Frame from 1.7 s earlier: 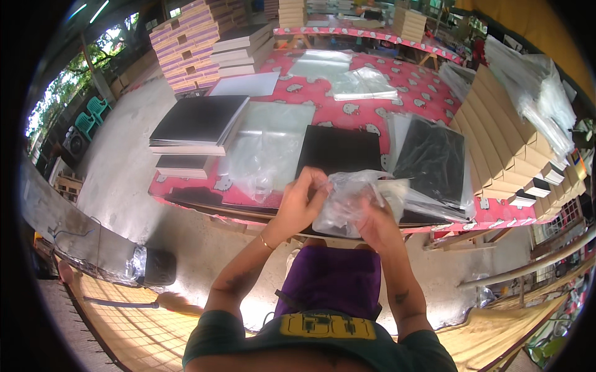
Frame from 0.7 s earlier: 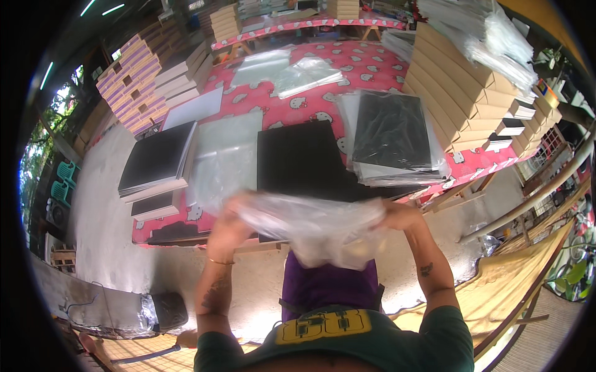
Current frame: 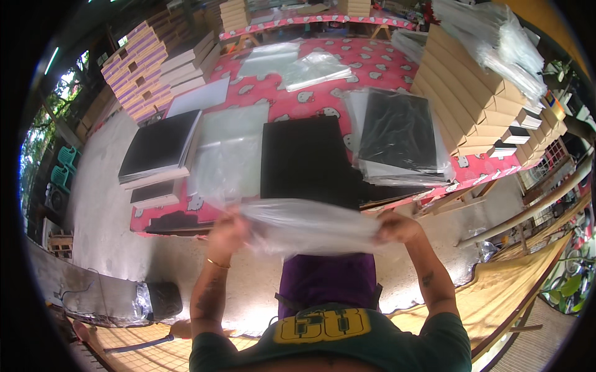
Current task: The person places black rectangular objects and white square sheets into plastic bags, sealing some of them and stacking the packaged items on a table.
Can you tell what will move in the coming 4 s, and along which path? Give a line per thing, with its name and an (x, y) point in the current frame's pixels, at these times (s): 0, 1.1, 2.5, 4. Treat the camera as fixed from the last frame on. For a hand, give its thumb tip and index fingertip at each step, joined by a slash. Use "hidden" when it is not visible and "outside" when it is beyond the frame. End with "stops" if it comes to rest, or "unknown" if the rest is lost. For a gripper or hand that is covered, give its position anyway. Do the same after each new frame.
black-and-white board: (306, 169) (291, 141) (396, 135) (397, 135)
clear plastic bag: (310, 228) (289, 129) (396, 135) (397, 135)
clear plastic bag: hidden hidden (225, 159) (301, 193)
left hand: (256, 234)/(271, 224) (190, 162)/(199, 141) (216, 198)/(217, 194) (266, 198)/(272, 191)
right hand: (391, 223)/(376, 221) (409, 123)/(393, 105) (433, 172)/(444, 168) (353, 184)/(345, 175)

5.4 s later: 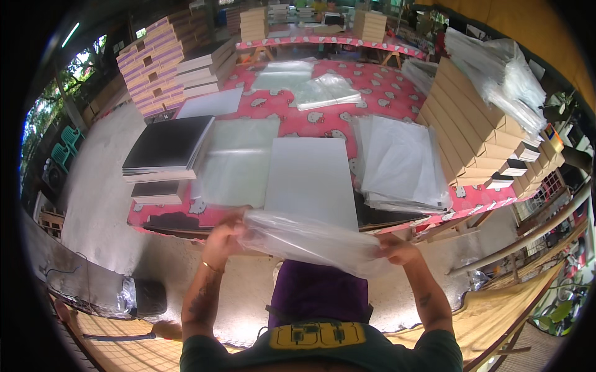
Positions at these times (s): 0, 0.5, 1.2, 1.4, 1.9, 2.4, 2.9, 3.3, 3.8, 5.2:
black-and-white board: (310, 187) (312, 200) (299, 121) (301, 126) (390, 122) (402, 159) stops
clear plastic bag: (312, 242) (313, 259) (299, 119) (301, 124) (391, 119) (402, 154) stops
clear plastic bag: hidden hidden hidden hidden (242, 160) (242, 160) (231, 169) (256, 184) (315, 226) (312, 240)
left hand: (249, 231)/(256, 220) (259, 260)/(257, 237) (239, 180)/(242, 176) (248, 186)/(251, 184) (337, 166)/(338, 167) (333, 180)/(332, 177) (233, 182)/(234, 182) (289, 195)/(284, 189) (274, 206)/(266, 201) (272, 201)/(286, 214)
right hand: (377, 250)/(365, 236) (367, 256)/(369, 241) (357, 168)/(353, 168) (352, 183)/(350, 182) (426, 171)/(422, 174) (434, 196)/(439, 194) (421, 203)/(422, 198) (307, 201)/(303, 199) (359, 209)/(355, 200) (386, 238)/(368, 230)

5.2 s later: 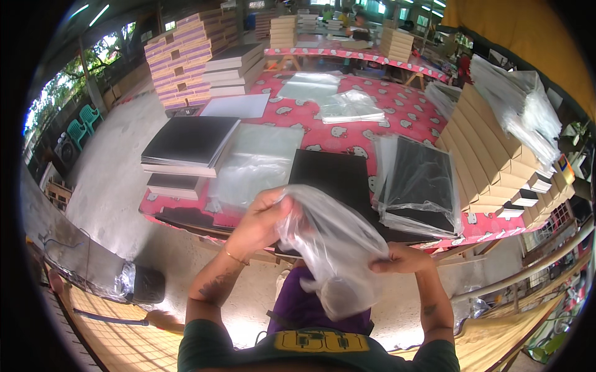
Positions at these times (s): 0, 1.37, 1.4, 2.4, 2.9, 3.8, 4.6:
black-and-white board: (331, 191) (324, 212) (325, 216) (336, 155) (339, 147) (377, 140) (417, 182)
clear plastic bag: (333, 249) (323, 264) (325, 266) (349, 133) (352, 110) (377, 138) (417, 182)
left hand: (295, 210)/(307, 224) (267, 258)/(266, 244) (264, 259)/(264, 245) (222, 118)/(238, 106) (249, 102)/(257, 93) (323, 185)/(324, 185) (248, 196)/(245, 193)
right hand: (397, 255)/(380, 247) (378, 269)/(380, 254) (382, 269)/(385, 255) (424, 157)/(414, 144) (429, 148)/(421, 136) (410, 204)/(412, 196) (449, 223)/(447, 220)

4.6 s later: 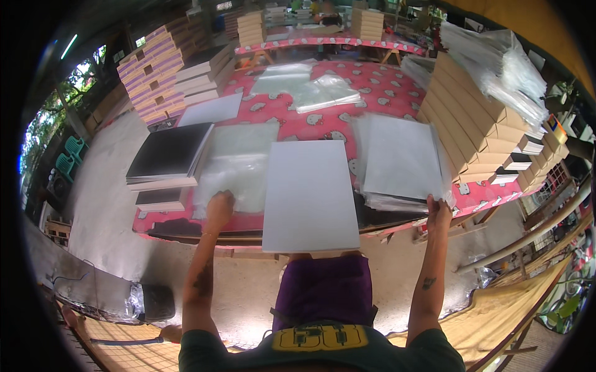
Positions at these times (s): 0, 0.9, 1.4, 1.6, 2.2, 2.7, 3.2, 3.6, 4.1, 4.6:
clear plastic bag: (235, 174) (290, 224) (292, 226) (291, 223) (298, 226) (308, 252) (309, 217) (295, 257) (337, 250) (327, 249)
left hand: (233, 198)/(230, 195) (294, 194)/(291, 196) (295, 202)/(291, 202) (283, 198)/(281, 196) (278, 214)/(278, 213) (295, 223)/(307, 217) (269, 227)/(254, 224) (260, 233)/(271, 240) (292, 249)/(300, 249) (278, 253)/(284, 258)
right hand: (441, 198)/(439, 195) (333, 212)/(335, 213) (330, 218)/(330, 214) (328, 222)/(331, 222) (334, 226)/(336, 215) (341, 278)/(323, 262) (383, 229)/(387, 226) (370, 255)/(361, 251) (397, 216)/(386, 219) (390, 223)/(382, 212)

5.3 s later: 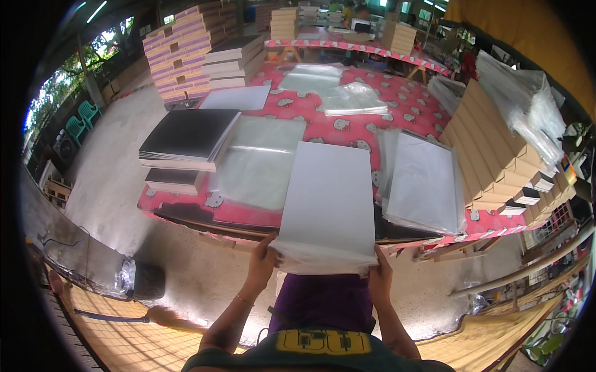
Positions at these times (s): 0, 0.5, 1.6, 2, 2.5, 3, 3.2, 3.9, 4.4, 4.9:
black-and-white board: (330, 198) (332, 205) (353, 140) (417, 176) (433, 185) stops
clear plastic bag: (323, 258) (329, 264) (351, 137) (417, 175) (429, 180) stops
clear plastic bag: hidden hidden (257, 161) (257, 161) (282, 179) (317, 197) (339, 215) (379, 171) (373, 262) (321, 264)
left hand: (275, 251)/(277, 235) (277, 261)/(280, 244) (302, 173)/(305, 174) (265, 190)/(264, 187) (308, 190)/(315, 187) (310, 192)/(309, 195) (290, 190)/(288, 194) (307, 191)/(312, 172) (315, 260)/(305, 254) (273, 237)/(285, 230)
right hand: (373, 266)/(378, 247) (381, 265)/(383, 249) (393, 190)/(392, 185) (447, 212)/(447, 205) (356, 231)/(353, 219) (370, 220)/(367, 210) (396, 215)/(390, 208) (422, 195)/(434, 172) (426, 240)/(410, 235) (383, 278)/(369, 279)

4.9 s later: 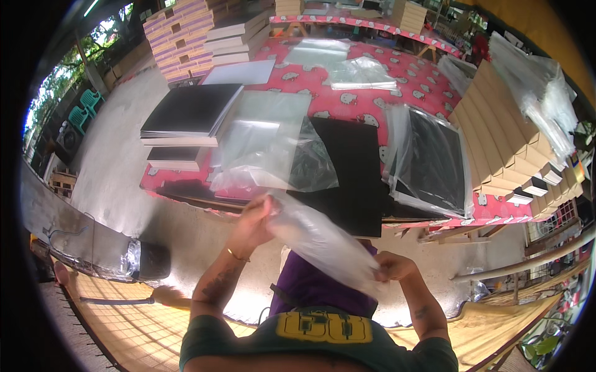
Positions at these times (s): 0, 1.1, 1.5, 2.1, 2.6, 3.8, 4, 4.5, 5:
black-and-white board: (337, 173) (337, 182) (346, 201) (357, 107) (360, 106) (444, 135) (434, 155) (435, 160) (435, 160)
clear plastic bag: (323, 243) (329, 245) (359, 208) (378, 67) (380, 77) (444, 133) (435, 154) (435, 160) (435, 160)
clear plastic bag: (273, 157) (273, 157) (273, 157) (273, 157) (273, 157) (273, 157) (273, 157) (270, 167) (317, 189)
left hand: (273, 213)/(286, 205) (277, 237)/(277, 216) (218, 174)/(235, 153) (275, 60)/(285, 53) (296, 61)/(296, 54) (393, 167)/(394, 159) (399, 182)/(398, 175) (326, 183)/(322, 165) (224, 120)/(230, 123)
right hand: (388, 259)/(373, 259) (385, 252)/(386, 228) (480, 202)/(457, 164) (432, 121)/(423, 114) (428, 132)/(419, 125) (471, 200)/(470, 195) (467, 201)/(469, 196) (412, 200)/(420, 191) (376, 188)/(371, 177)

